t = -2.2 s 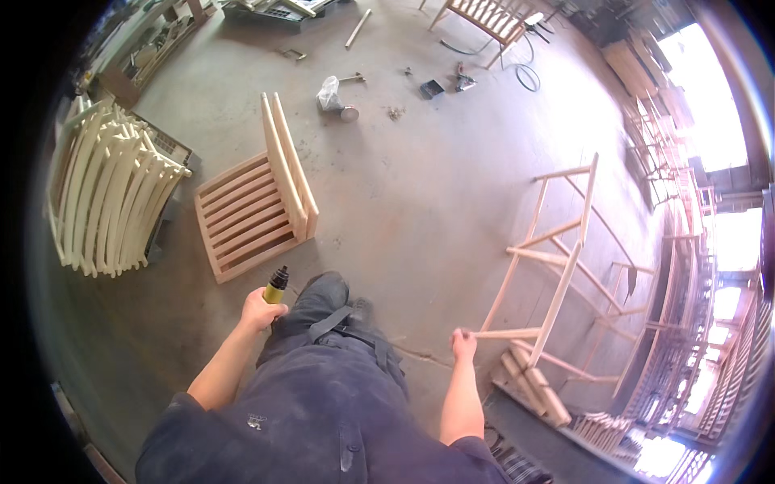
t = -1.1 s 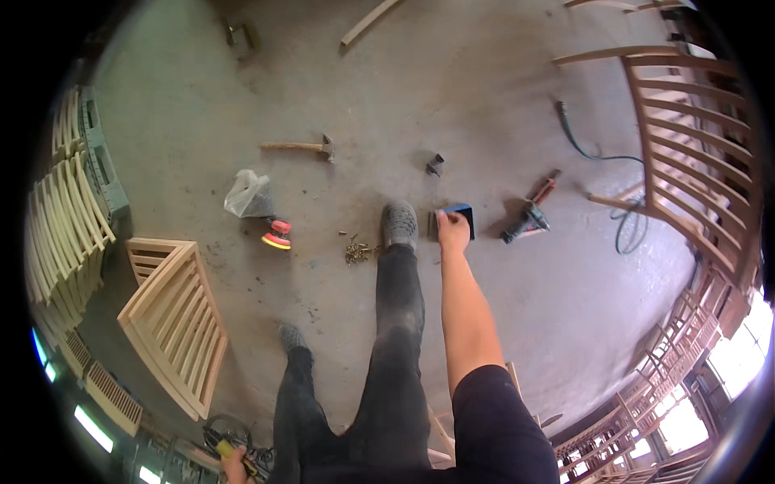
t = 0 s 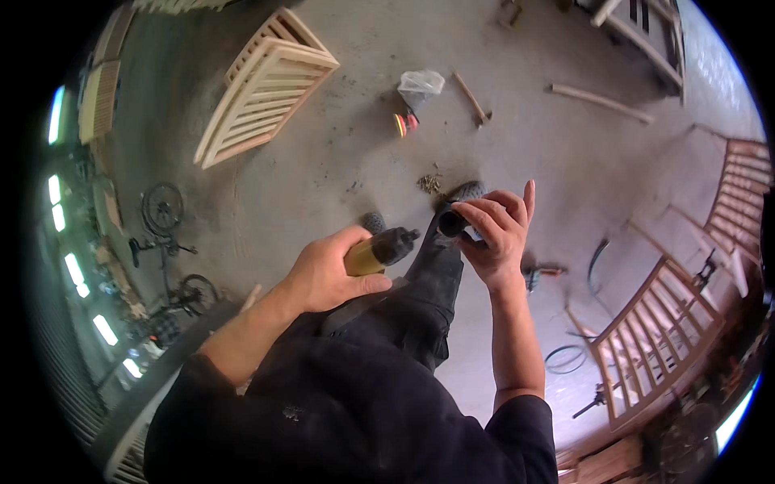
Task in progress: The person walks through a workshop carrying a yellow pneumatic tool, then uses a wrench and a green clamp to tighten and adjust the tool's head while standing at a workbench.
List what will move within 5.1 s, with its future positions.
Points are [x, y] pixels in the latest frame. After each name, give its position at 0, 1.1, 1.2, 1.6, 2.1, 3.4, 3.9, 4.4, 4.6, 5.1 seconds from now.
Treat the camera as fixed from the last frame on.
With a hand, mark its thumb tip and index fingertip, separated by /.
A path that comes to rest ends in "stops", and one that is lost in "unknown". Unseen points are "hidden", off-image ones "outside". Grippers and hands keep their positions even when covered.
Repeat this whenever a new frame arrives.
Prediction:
yellow pneumatic tool: [363, 258] [147, 285] [137, 279] [109, 274] [95, 252] [83, 214] [88, 233] [96, 259] [100, 268] [109, 292]
black right-angle drill head: [453, 223] [132, 259] [123, 254] [94, 254] [85, 237] [78, 209] [86, 231] [94, 259] [98, 269] [107, 294]
left hand: [388, 282]/[372, 243] [135, 285]/[146, 257] [126, 279]/[134, 250] [103, 278]/[102, 254] [91, 255]/[91, 239] [80, 215]/[83, 208] [86, 232]/[88, 228] [94, 258]/[96, 256] [98, 268]/[100, 265] [108, 292]/[109, 290]
right hand: [459, 235]/[460, 205] [131, 255]/[128, 260] [121, 250]/[120, 254] [91, 263]/[82, 264] [86, 246]/[90, 237] [78, 215]/[82, 212] [84, 233]/[88, 232] [91, 259]/[97, 261] [96, 268]/[102, 269] [105, 293]/[111, 296]

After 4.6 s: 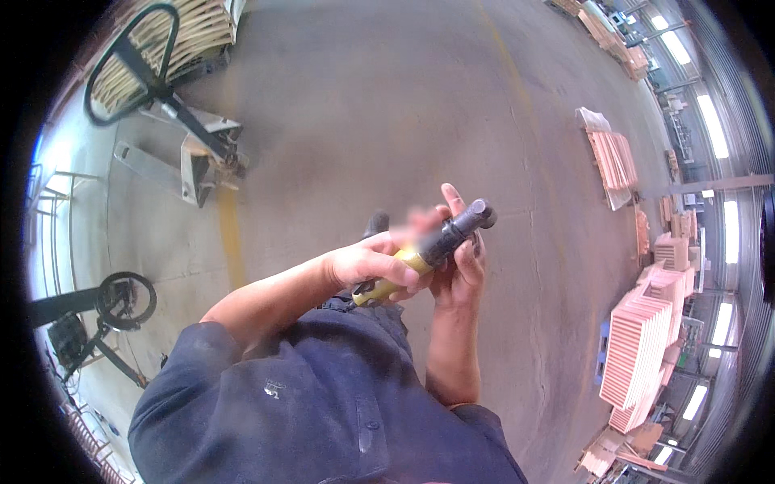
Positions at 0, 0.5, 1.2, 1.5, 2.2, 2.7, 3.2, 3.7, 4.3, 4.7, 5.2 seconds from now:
yellow pneumatic tool: [407, 265] [426, 17] outside outside outside outside outside outside outside outside outside
black right-angle drill head: [476, 214] outside outside outside outside outside outside outside outside outside outside
left hand: [414, 278]/[433, 265] [434, 15]/[445, 23] outside outside outside outside outside outside outside outside outside
right hand: [467, 248]/[448, 192] outside outside outside outside outside outside outside outside outside outside

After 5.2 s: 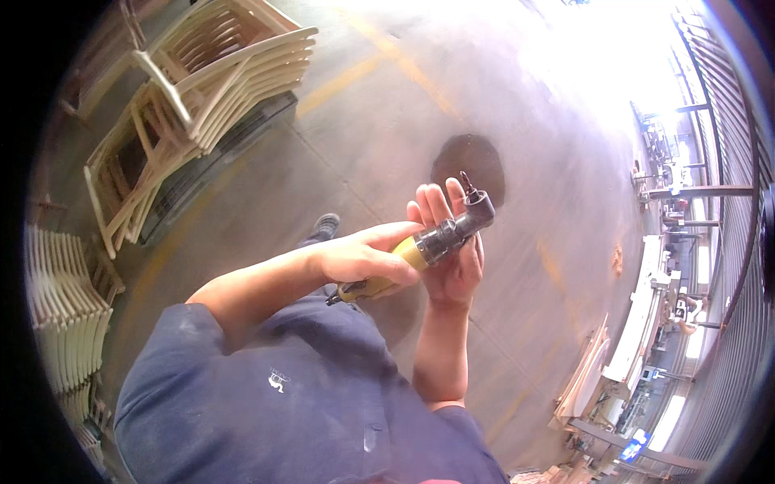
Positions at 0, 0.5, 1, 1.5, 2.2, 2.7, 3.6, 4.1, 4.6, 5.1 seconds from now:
yellow pneumatic tool: [402, 257] [493, 60] outside outside outside outside outside outside outside outside
black right-angle drill head: [478, 211] [528, 46] outside outside outside outside outside outside outside outside
left hand: [415, 273]/[434, 248] [510, 66]/[509, 65] outside outside outside outside outside outside outside outside
right hand: [483, 235]/[456, 181] [546, 54]/[518, 43] outside outside outside outside outside outside outside outside

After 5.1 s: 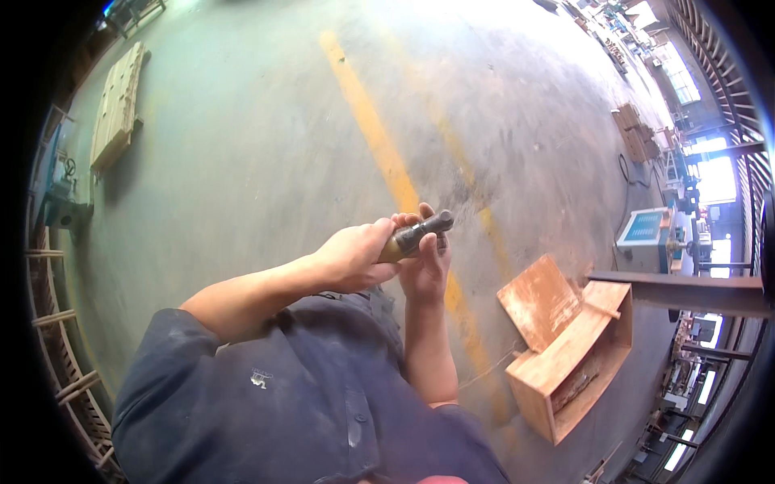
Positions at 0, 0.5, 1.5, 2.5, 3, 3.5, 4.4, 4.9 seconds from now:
yellow pneumatic tool: [387, 250] [481, 54] outside outside outside outside stops
black right-angle drill head: [438, 221] [513, 47] outside outside outside outside outside outside
left hand: [391, 268]/[391, 239] [499, 56]/[492, 62] outside outside outside outside stops
right hand: [432, 239]/[424, 211] [531, 45]/[512, 42] outside outside outside outside stops

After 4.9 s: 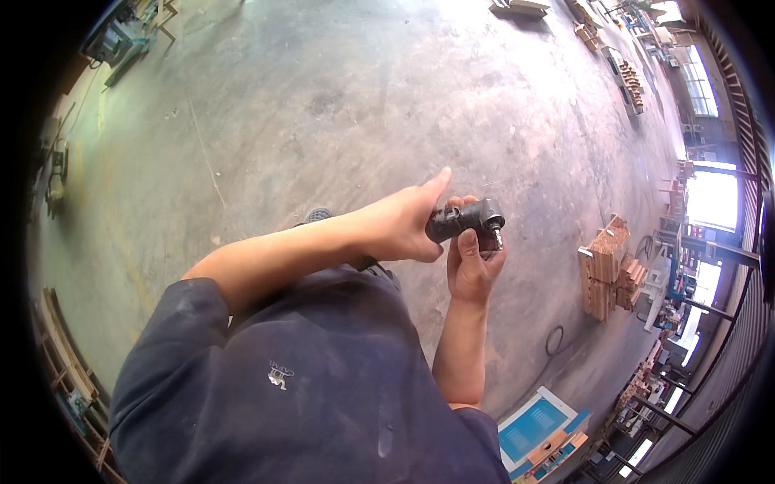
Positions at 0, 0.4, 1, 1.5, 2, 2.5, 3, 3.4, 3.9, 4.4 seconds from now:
yellow pneumatic tool: [421, 230] [405, 253] [411, 241] [412, 240] [429, 237] [432, 247] [434, 203] [414, 193] [482, 116] [545, 60]
black right-angle drill head: [484, 215] [484, 234] [475, 236] [485, 235] [512, 215] [514, 234] [504, 197] [492, 181] [542, 113] [579, 79]
left hand: [429, 245]/[442, 168] [431, 267]/[458, 203] [415, 267]/[428, 175] [411, 257]/[403, 233] [423, 261]/[425, 245] [417, 264]/[420, 252] [418, 219]/[417, 206] [402, 221]/[404, 208] [472, 145]/[472, 133] [538, 66]/[535, 58]
right hand: [468, 235]/[474, 200] [465, 251]/[468, 212] [459, 232]/[461, 214] [470, 220]/[452, 221] [522, 233]/[469, 212] [485, 220]/[478, 241] [528, 216]/[473, 175] [456, 154]/[452, 176] [519, 88]/[511, 100] [574, 57]/[569, 62]

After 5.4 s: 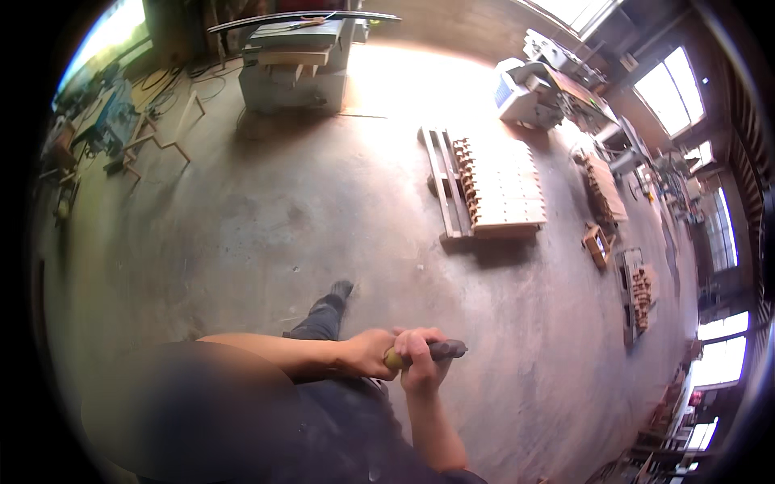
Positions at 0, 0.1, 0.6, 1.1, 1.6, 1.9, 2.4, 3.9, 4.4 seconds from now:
yellow pneumatic tool: [394, 358] [397, 331] [419, 104] [441, 52] [472, 29] [489, 22] [505, 21] [531, 42] [545, 57]
black right-angle drill head: [452, 348] [452, 317] [435, 85] [459, 51] [487, 32] [504, 26] [511, 20] [541, 47] [555, 62]
adjustable wrench: hidden hidden hidden hidden hidden hidden [549, 28] [546, 36] [550, 52]
left hand: [395, 372]/[399, 362] [402, 348]/[404, 340] [427, 111]/[425, 113] [438, 60]/[436, 57] [473, 36]/[472, 35] [486, 28]/[488, 29] [509, 24]/[506, 23] [528, 40]/[530, 43] [542, 54]/[543, 57]
right hand: [415, 335]/[413, 344] [416, 305]/[415, 313] [433, 97]/[432, 99] [451, 41]/[447, 44] [477, 23]/[477, 24] [496, 17]/[495, 18] [533, 34]/[533, 36] [547, 47]/[545, 48] [546, 59]/[547, 62]

